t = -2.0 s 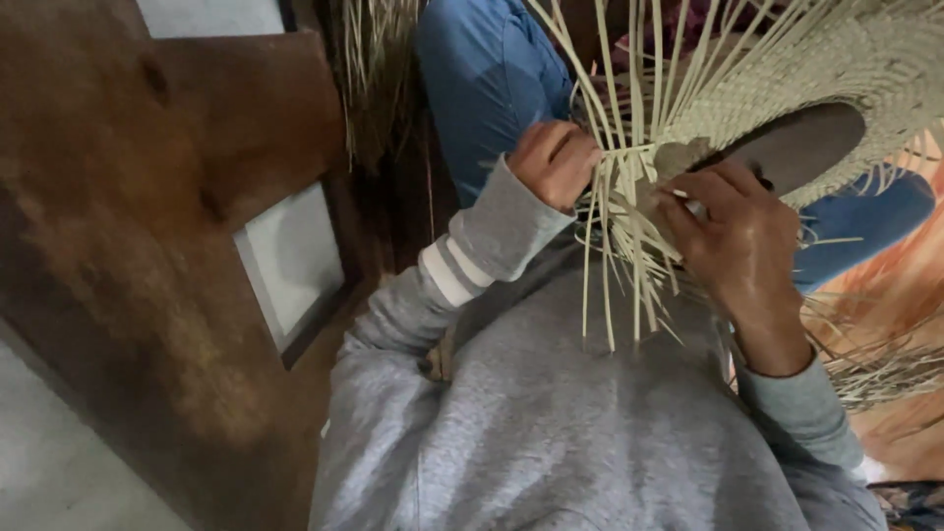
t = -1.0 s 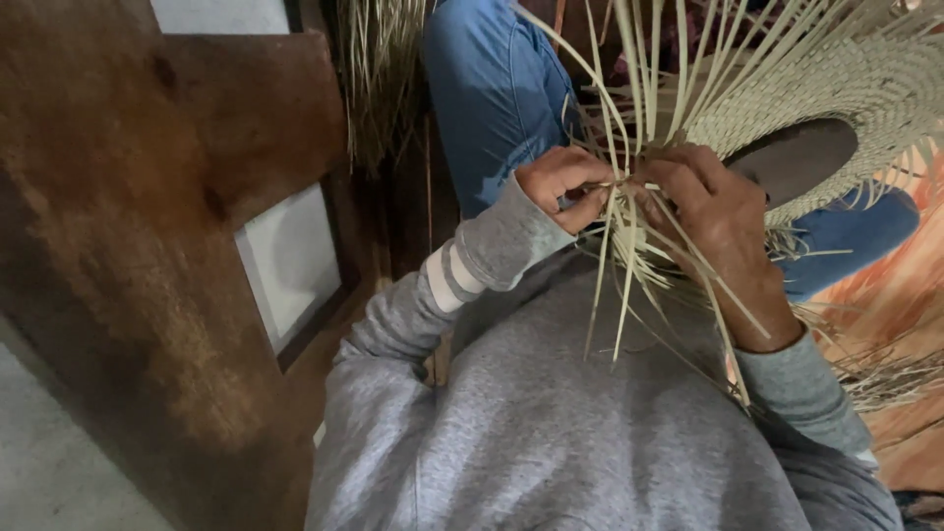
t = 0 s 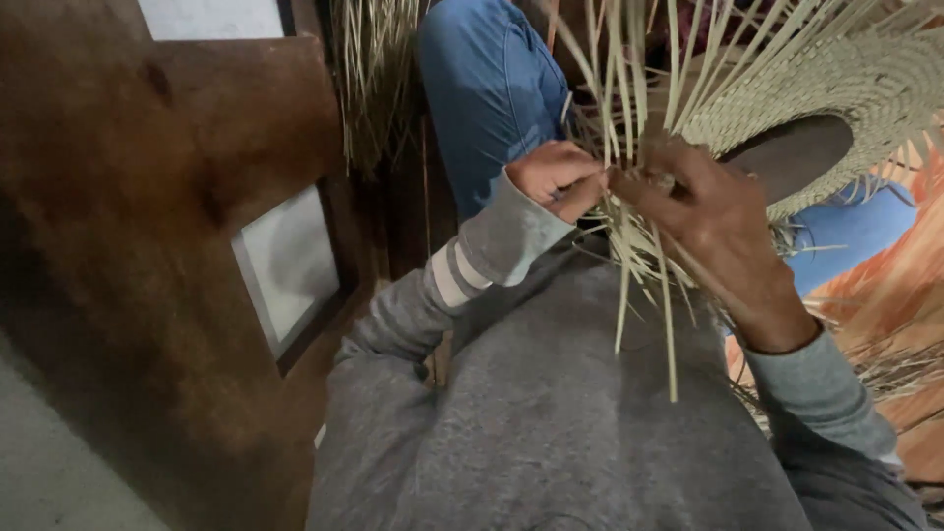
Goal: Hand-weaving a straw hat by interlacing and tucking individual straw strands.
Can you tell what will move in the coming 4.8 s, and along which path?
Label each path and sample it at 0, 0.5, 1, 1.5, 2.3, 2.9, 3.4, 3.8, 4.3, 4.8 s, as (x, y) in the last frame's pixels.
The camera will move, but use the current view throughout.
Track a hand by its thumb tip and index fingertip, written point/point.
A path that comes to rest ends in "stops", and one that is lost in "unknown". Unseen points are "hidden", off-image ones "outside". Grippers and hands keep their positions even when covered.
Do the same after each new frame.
partly woven straw hat on wooden form: (776, 139) (784, 141) (791, 131) (805, 135) (800, 136) (816, 141) (808, 136) (819, 136) (819, 133) (808, 148)
left hand: (601, 183)/(607, 175) (614, 179)/(613, 178) (612, 181)/(610, 167) (619, 178)/(610, 171) (627, 171)/(611, 171) (633, 176)/(639, 156) (650, 169)/(642, 153) (640, 167)/(639, 140) (647, 161)/(637, 161) (652, 159)/(639, 173)
right hand: (643, 178)/(622, 171) (649, 208)/(625, 183) (637, 171)/(638, 153) (631, 161)/(631, 143) (642, 123)/(646, 132) (659, 136)/(667, 147) (709, 166)/(701, 178) (642, 174)/(648, 144) (674, 166)/(668, 158) (663, 200)/(644, 194)

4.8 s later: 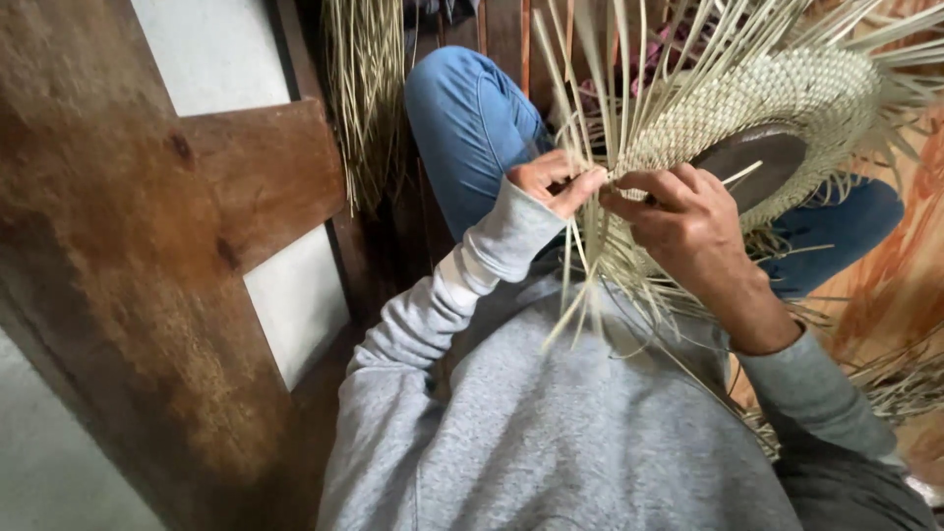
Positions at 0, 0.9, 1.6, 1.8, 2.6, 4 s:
partly woven straw hat on wooden form: (740, 148) (737, 141) (711, 155) (717, 157) (713, 154) (726, 156)
left hand: (602, 173)/(596, 186) (603, 172)/(606, 159) (560, 199)/(563, 189) (562, 200)/(558, 197) (568, 193)/(563, 187) (579, 198)/(571, 192)
right hand: (624, 208)/(605, 204) (628, 215)/(618, 196) (581, 204)/(579, 200) (565, 190)/(569, 163) (575, 185)/(588, 187) (588, 176)/(592, 168)

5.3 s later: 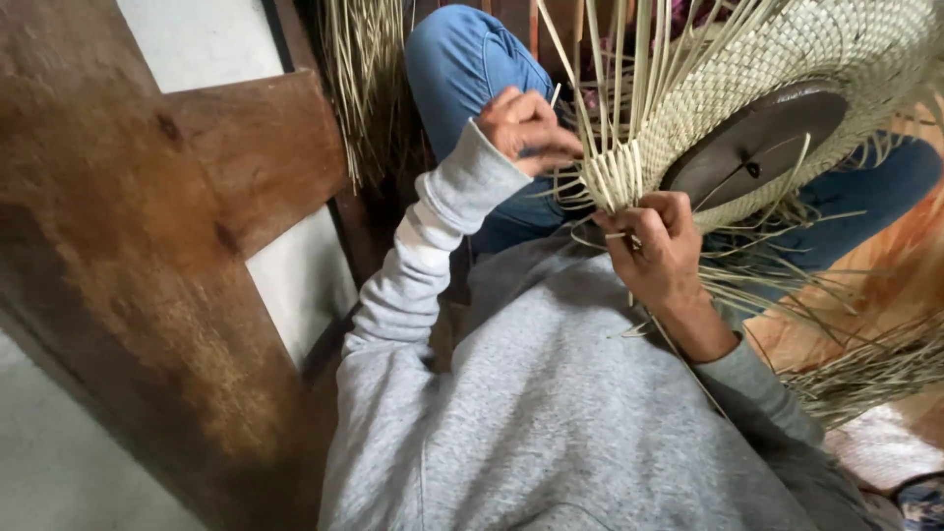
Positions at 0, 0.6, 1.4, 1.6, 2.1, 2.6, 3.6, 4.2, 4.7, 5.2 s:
partly woven straw hat on wooden form: (755, 125) (774, 128) (807, 124) (803, 136) (795, 133) (779, 127) (765, 126) stops
left hand: (574, 160)/(576, 148) (622, 149)/(600, 185) (634, 148)/(622, 124) (641, 150)/(624, 113) (587, 166)/(579, 160) (573, 160)/(574, 164) (577, 174)/(580, 163) (572, 171)/(582, 153) (588, 173)/(582, 164) (597, 166)/(588, 155)
right hand: (602, 219)/(623, 220) (593, 216)/(616, 218) (639, 156)/(644, 141) (604, 200)/(590, 209) (632, 281)/(642, 208) (650, 183)/(672, 158) (604, 162)/(604, 161) (592, 161)/(591, 155) (605, 158)/(610, 139) (607, 141)/(606, 135)

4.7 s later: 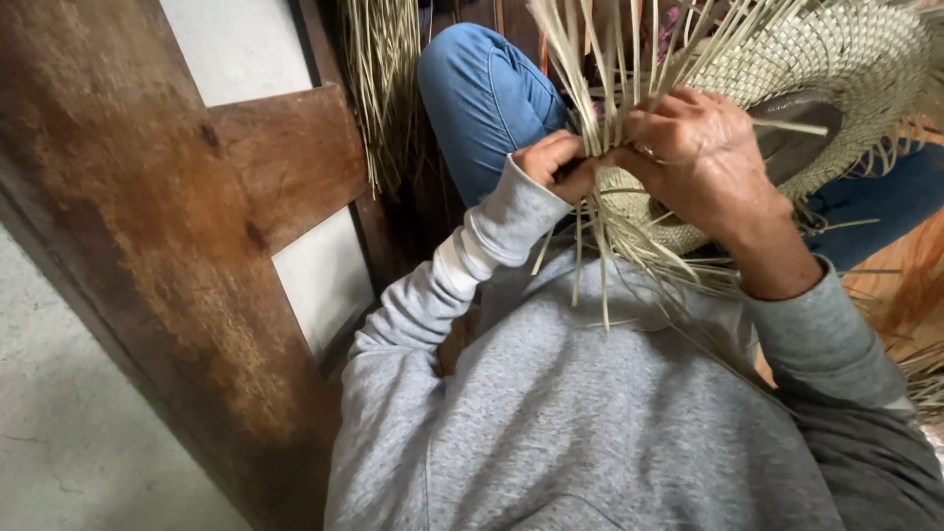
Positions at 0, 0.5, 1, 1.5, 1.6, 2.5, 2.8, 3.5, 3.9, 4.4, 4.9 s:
partly woven straw hat on wooden form: (767, 118) (769, 120) (769, 117) (775, 122) (775, 119) (779, 111) (786, 113) (780, 129) (770, 127) (761, 127) (760, 126)
left hand: (597, 169)/(590, 161) (606, 162)/(596, 152) (603, 151)/(601, 144) (617, 159)/(621, 140) (611, 146)/(613, 142) (623, 143)/(620, 130) (622, 149)/(623, 128) (645, 140)/(630, 137) (587, 165)/(590, 154) (579, 159)/(592, 153) (556, 139)/(550, 126)
right hand: (612, 155)/(616, 136) (615, 137)/(614, 132) (636, 158)/(614, 149) (628, 138)/(639, 153) (637, 157)/(635, 160) (650, 145)/(644, 149) (638, 108)/(654, 100) (599, 211)/(610, 193) (601, 207)/(608, 202) (599, 204)/(604, 202) (612, 211)/(607, 201)

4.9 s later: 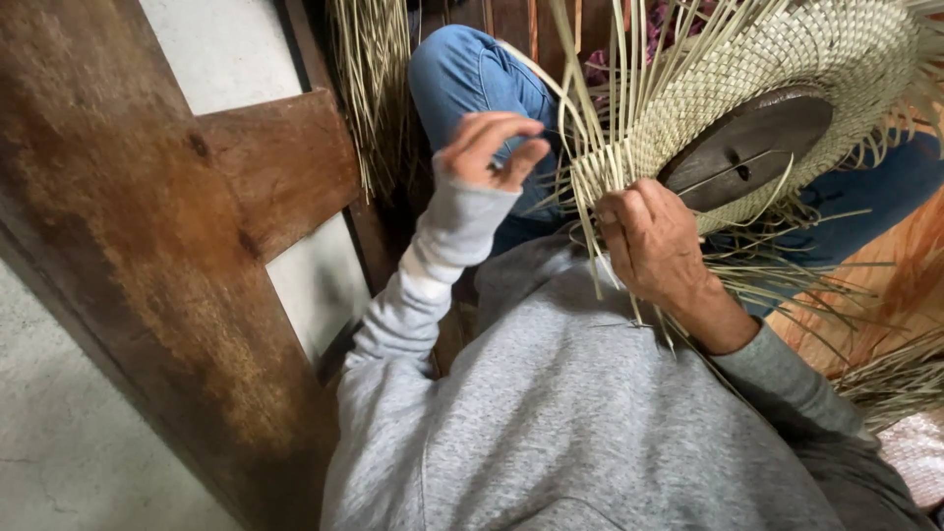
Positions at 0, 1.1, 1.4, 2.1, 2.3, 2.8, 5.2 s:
single long straw strand: hidden (716, 163) (553, 150) (721, 174) (731, 171) (713, 111) (752, 187)
left hand: (547, 141)/(541, 128) (551, 175)/(544, 163) (482, 146)/(480, 132) (577, 159)/(578, 145) (572, 154)/(580, 156) (563, 157)/(568, 153) (569, 311)/(555, 306)
right hand: (605, 213)/(599, 202) (594, 186)/(594, 178) (620, 166)/(625, 160) (600, 162)/(605, 169) (609, 162)/(615, 172) (848, 83)/(863, 67) (835, 232)/(831, 206)

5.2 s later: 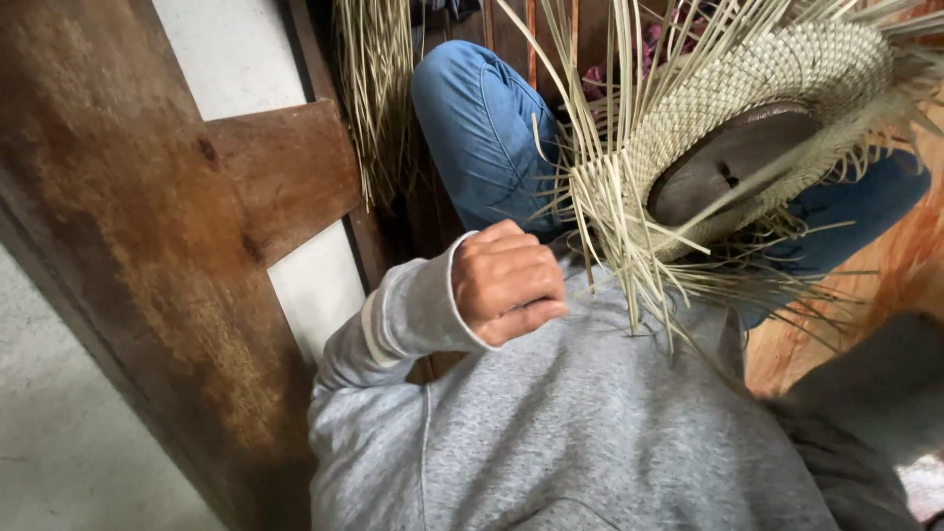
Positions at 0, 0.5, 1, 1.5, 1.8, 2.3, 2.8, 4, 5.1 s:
single long straw strand: (745, 189) (657, 245) (780, 220) (826, 208) (708, 253) (652, 229) (628, 258) (609, 265) (695, 159)
left hand: (571, 304)/(557, 301) (649, 260)/(657, 253) (622, 263)/(639, 259) (625, 283)/(617, 269) (706, 267)/(712, 243) (569, 181)/(580, 168) (595, 257)/(603, 263) (590, 275)/(593, 276) (464, 215)/(474, 217)
right hand: (823, 235)/(819, 210) (661, 258)/(654, 249) (887, 183)/(895, 182) (923, 178)/(888, 179) (712, 288)/(691, 262) (727, 289)/(713, 269) (674, 292)/(663, 255) (653, 280)/(631, 274) unknown

